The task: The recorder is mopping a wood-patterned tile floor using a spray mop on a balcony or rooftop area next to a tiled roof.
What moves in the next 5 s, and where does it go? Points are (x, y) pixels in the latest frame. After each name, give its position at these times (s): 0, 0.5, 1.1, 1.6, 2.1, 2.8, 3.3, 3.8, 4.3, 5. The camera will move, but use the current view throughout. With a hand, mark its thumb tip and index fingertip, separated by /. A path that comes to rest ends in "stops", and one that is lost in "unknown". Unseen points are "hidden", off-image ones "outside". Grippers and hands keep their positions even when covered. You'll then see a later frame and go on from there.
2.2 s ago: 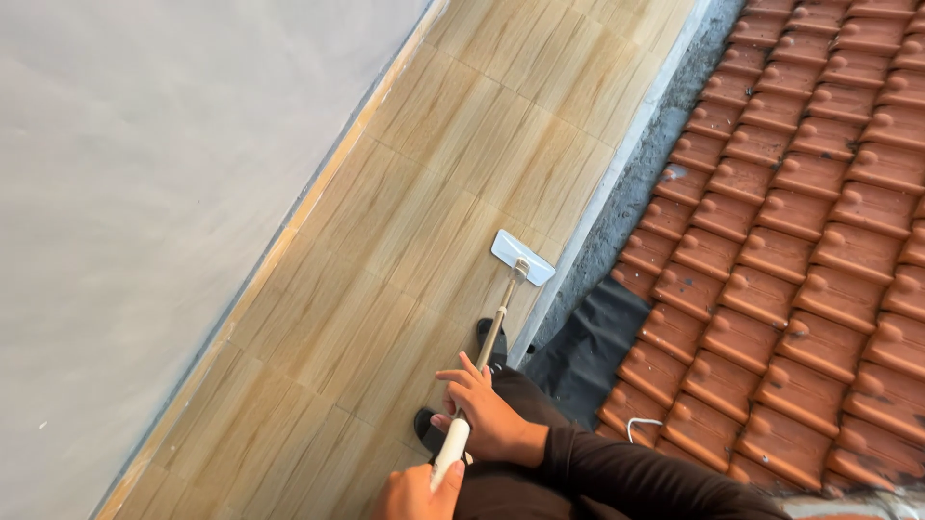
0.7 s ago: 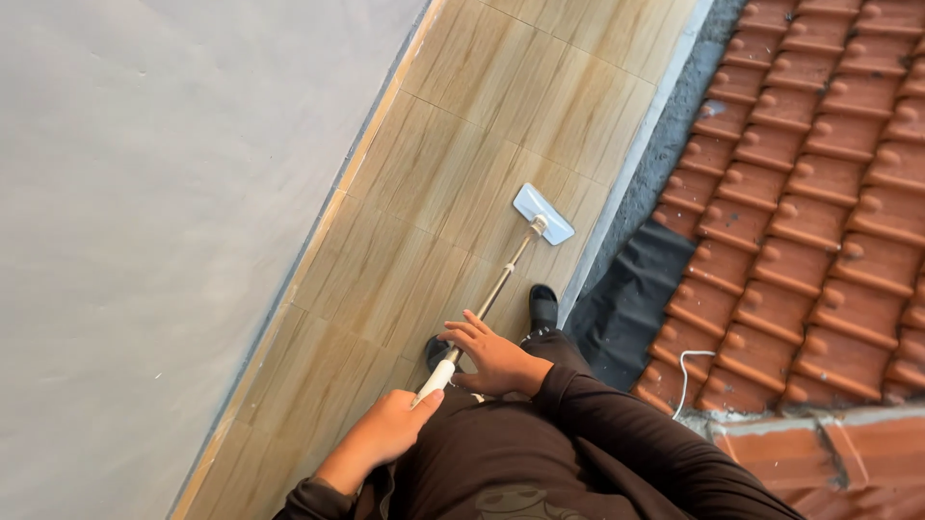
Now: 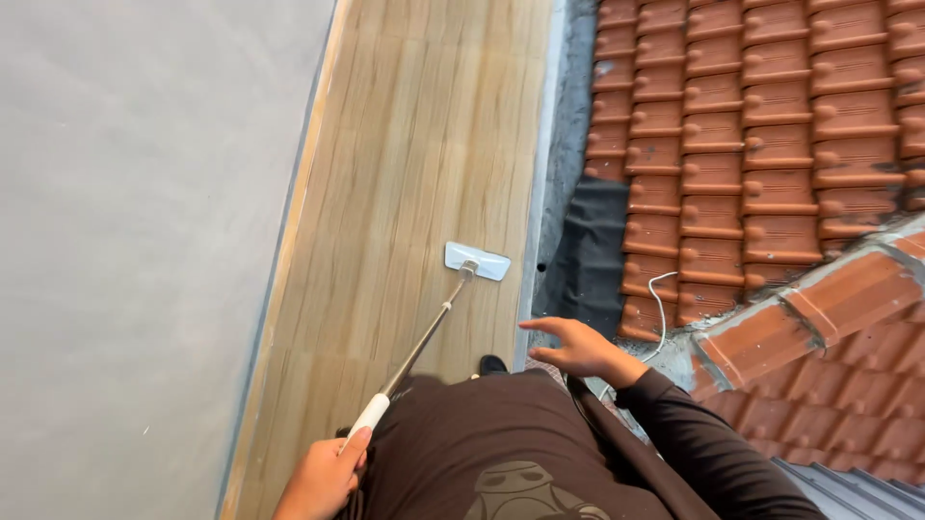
white flat mop with metal pole: (447, 306) (450, 289) (417, 295) (378, 288) (408, 296) (376, 296) (352, 288) (347, 283) (401, 350) (393, 444)
left hand: (361, 431)/(354, 464) (418, 366)/(403, 400) (382, 383)/(378, 386) (294, 451)/(278, 479) (262, 475)/(223, 506) (252, 470)/(214, 499) (242, 463)/(195, 489) (185, 442)/(139, 478) outside outside
right hand: (528, 351)/(514, 317) (386, 359)/(404, 348) (343, 377)/(370, 367) (284, 409)/(308, 404) (262, 414)/(289, 395) (257, 408)/(276, 390) (233, 407)/(263, 399) (194, 385)/(221, 375) (361, 485)/(328, 474) outside

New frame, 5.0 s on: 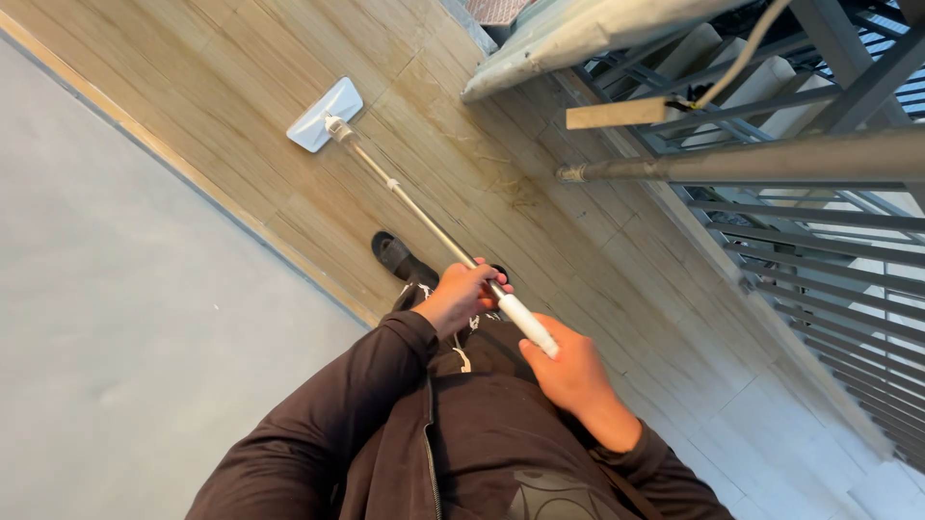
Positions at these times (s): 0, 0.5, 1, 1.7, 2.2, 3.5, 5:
white flat mop with metal pole: (393, 185) (488, 194) (431, 145) (139, 30) (174, 60) (112, 32) (318, 120)
left hand: (495, 269)/(496, 275) (606, 296)/(607, 308) (559, 224)/(561, 234) (272, 87)/(241, 85) (301, 114)/(275, 109) (270, 95)/(229, 83) (435, 200)/(436, 189)
right hand: (525, 342)/(526, 316) (647, 363)/(650, 347) (595, 268)/(594, 257) (275, 108)/(288, 112) (319, 146)/(326, 143) (267, 113)/(273, 122) unknown

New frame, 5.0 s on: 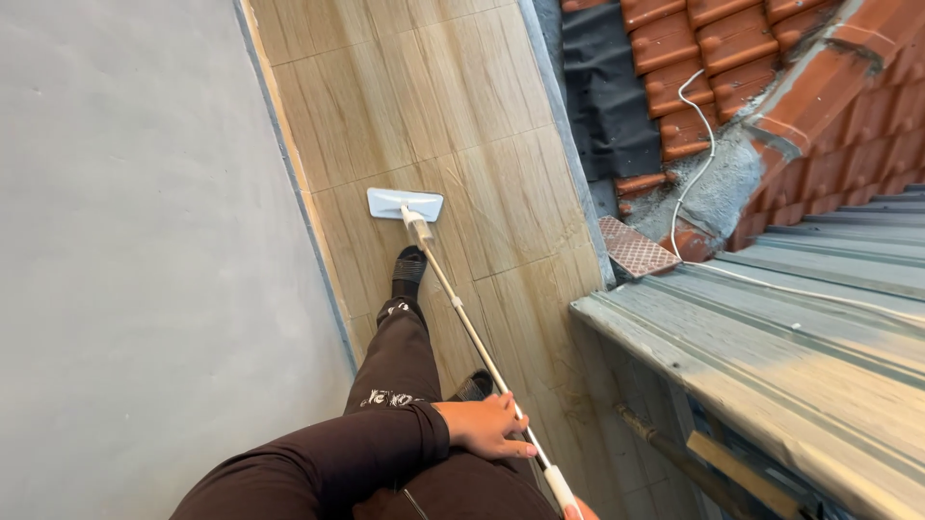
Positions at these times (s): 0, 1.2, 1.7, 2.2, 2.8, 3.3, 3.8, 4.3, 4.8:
white flat mop with metal pole: (457, 302) (449, 203) (506, 365) (491, 261) (469, 86) (534, 285) (530, 300) (530, 94) (543, 149)
left hand: (528, 450)/(521, 420) (502, 346)/(498, 309) outside/(564, 512) (550, 425)/(543, 381) (504, 195)/(491, 172) (558, 454)/(564, 417) (585, 472)/(572, 425) (533, 206)/(535, 194) (551, 288)/(557, 277)

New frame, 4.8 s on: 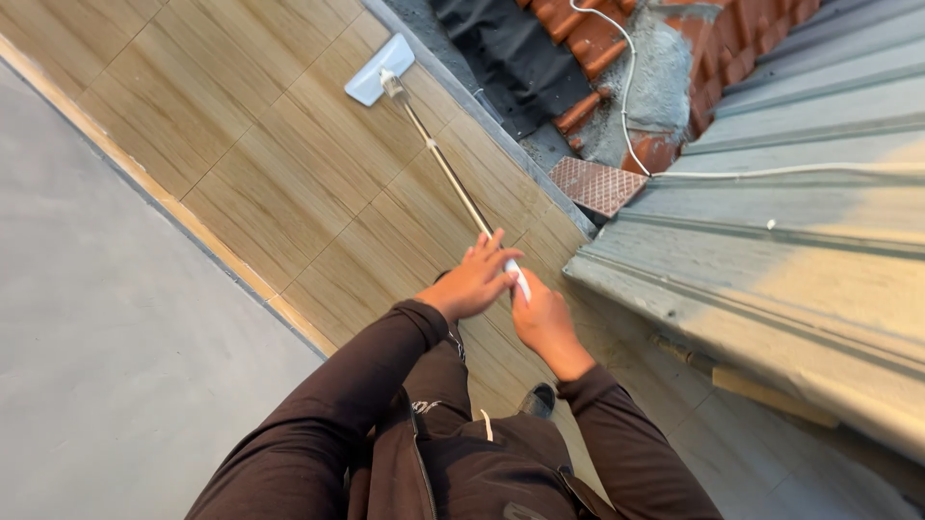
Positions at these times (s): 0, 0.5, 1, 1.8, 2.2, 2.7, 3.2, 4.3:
white flat mop with metal pole: (431, 144) (551, 325) (515, 327) (447, 202) (550, 339) (567, 402) (555, 312) (559, 419)
left hand: (514, 277)/(520, 256) outside/(677, 501) outside/(625, 484) (510, 325)/(506, 295) outside/(650, 482) outside (595, 432)/(593, 403) outside
right hand: (514, 283)/(512, 272) (662, 516)/(654, 502) (609, 504)/(603, 507) (512, 341)/(513, 332) outside/(652, 519) outside (610, 462)/(598, 454) outside

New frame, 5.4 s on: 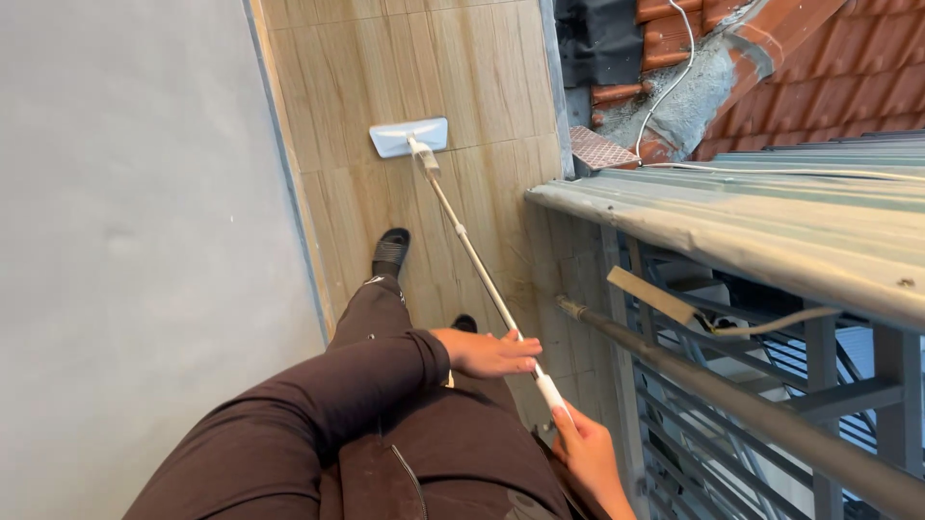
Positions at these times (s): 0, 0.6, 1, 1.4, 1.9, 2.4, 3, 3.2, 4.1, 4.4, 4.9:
white flat mop with metal pole: (460, 228) (464, 242) (363, 153) (333, 209) (319, 289) (348, 113) (335, 79) (345, 144) (290, 149) (277, 72) (286, 189)
left hand: (529, 365)/(538, 348) (556, 361)/(559, 337) (414, 264)/(409, 247) (400, 360)/(378, 332) (339, 455)/(341, 458) (407, 272)/(392, 271) (385, 236)/(375, 240) (400, 315)/(390, 318) (361, 289)/(364, 304) (344, 199)/(347, 218) (344, 345)/(356, 358)
right hand: (558, 410)/(547, 397) (585, 392)/(571, 395) (415, 249)/(406, 258) (392, 314)/(389, 326) (365, 428)/(328, 382) (385, 251)/(382, 229) (385, 211)/(374, 204) (396, 280)/(383, 275) (360, 286)/(341, 273) (354, 200)/(337, 186) (351, 336)/(337, 330)

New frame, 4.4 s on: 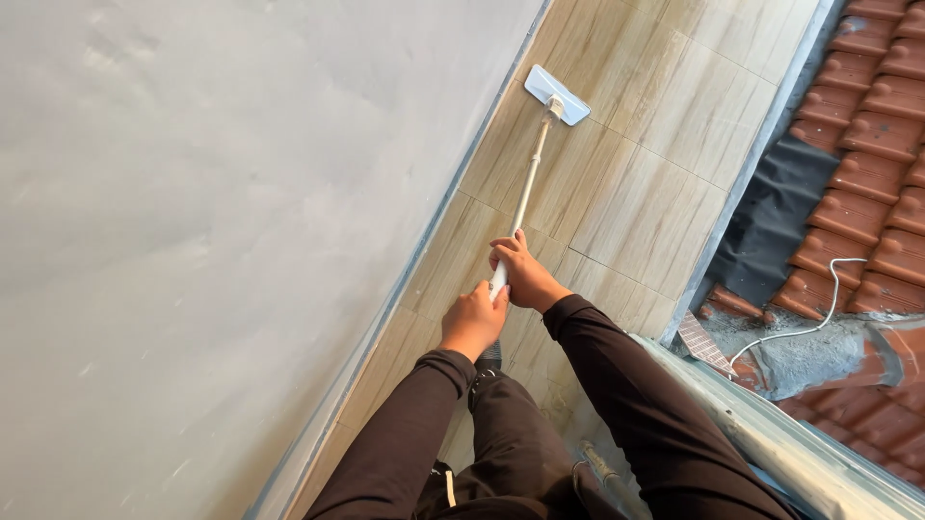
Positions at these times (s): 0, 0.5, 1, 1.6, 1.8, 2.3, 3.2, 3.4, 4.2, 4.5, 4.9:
white flat mop with metal pole: (535, 159) (466, 246) (393, 387) (483, 220) (486, 222) (406, 391) (410, 376) (441, 325) outside outside (375, 485)
left hand: (504, 289)/(487, 299) (409, 412)/(404, 425) outside (451, 355)/(446, 369) (450, 355)/(443, 370) outside outside (431, 473)/(421, 472) outside outside outside
right hand: (499, 285)/(498, 268) (412, 400)/(406, 386) outside (453, 350)/(446, 338) (450, 349)/(444, 335) outside (384, 513)/(371, 505) (433, 452)/(425, 434) outside outside outside

